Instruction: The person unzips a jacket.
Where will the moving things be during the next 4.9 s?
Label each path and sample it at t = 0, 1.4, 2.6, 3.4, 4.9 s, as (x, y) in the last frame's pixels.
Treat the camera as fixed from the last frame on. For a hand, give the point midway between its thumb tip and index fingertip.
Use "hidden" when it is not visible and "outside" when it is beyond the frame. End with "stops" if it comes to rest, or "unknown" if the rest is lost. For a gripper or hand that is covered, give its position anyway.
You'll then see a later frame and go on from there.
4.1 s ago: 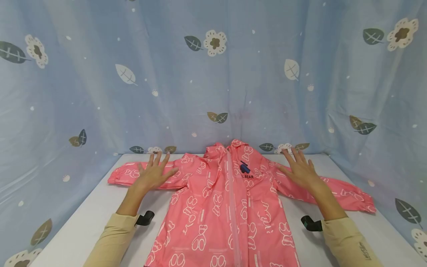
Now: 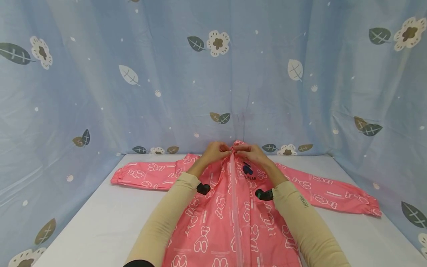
left hand: (229, 152) (228, 152) (229, 154) (230, 159) (231, 168)

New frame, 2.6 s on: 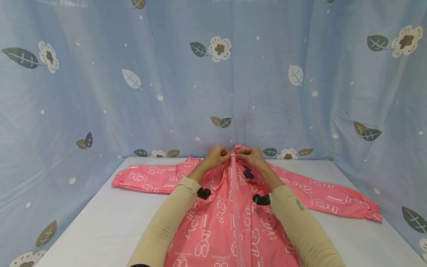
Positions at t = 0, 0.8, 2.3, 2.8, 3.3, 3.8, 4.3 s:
left hand: (230, 157) (231, 162) (232, 171) (233, 173) stops

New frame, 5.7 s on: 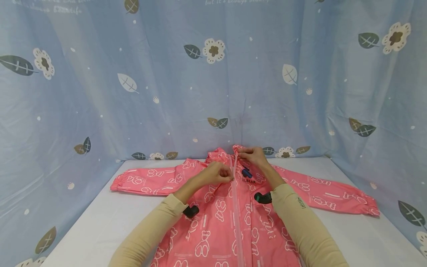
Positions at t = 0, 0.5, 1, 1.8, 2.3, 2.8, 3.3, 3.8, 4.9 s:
left hand: (230, 181) (229, 185) (230, 191) (230, 198) (230, 205) (230, 211) (229, 219) stops
right hand: (238, 153) (238, 153) (239, 153) (240, 152) (241, 152) (241, 152) (242, 152) (241, 153) (234, 177)

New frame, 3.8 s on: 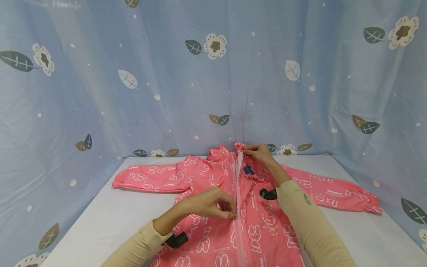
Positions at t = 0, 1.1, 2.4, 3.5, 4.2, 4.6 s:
right hand: (243, 150) (236, 175) (241, 202) (245, 201) (249, 198) (248, 197)

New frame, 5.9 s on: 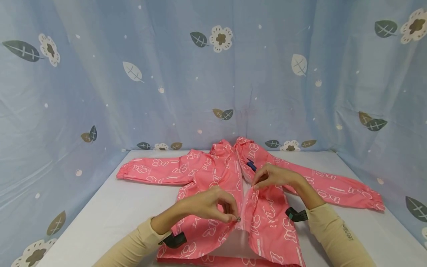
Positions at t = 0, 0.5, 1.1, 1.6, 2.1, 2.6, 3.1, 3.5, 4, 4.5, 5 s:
left hand: (233, 222) (233, 226) (234, 227) (234, 229) (233, 231) (234, 232) (236, 219) (237, 228) (236, 231) (235, 227) (234, 227)
right hand: (254, 189) (254, 189) (253, 189) (245, 200) (246, 226) (241, 234) (243, 229) (242, 230) (240, 222) stops

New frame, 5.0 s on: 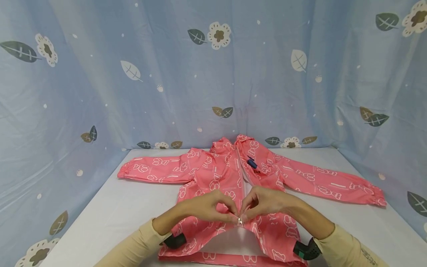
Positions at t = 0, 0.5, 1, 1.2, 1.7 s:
left hand: (235, 225) (234, 223) (235, 222) (233, 216) (225, 225)
right hand: (241, 220) (241, 222) (242, 223) (243, 228) (255, 237)

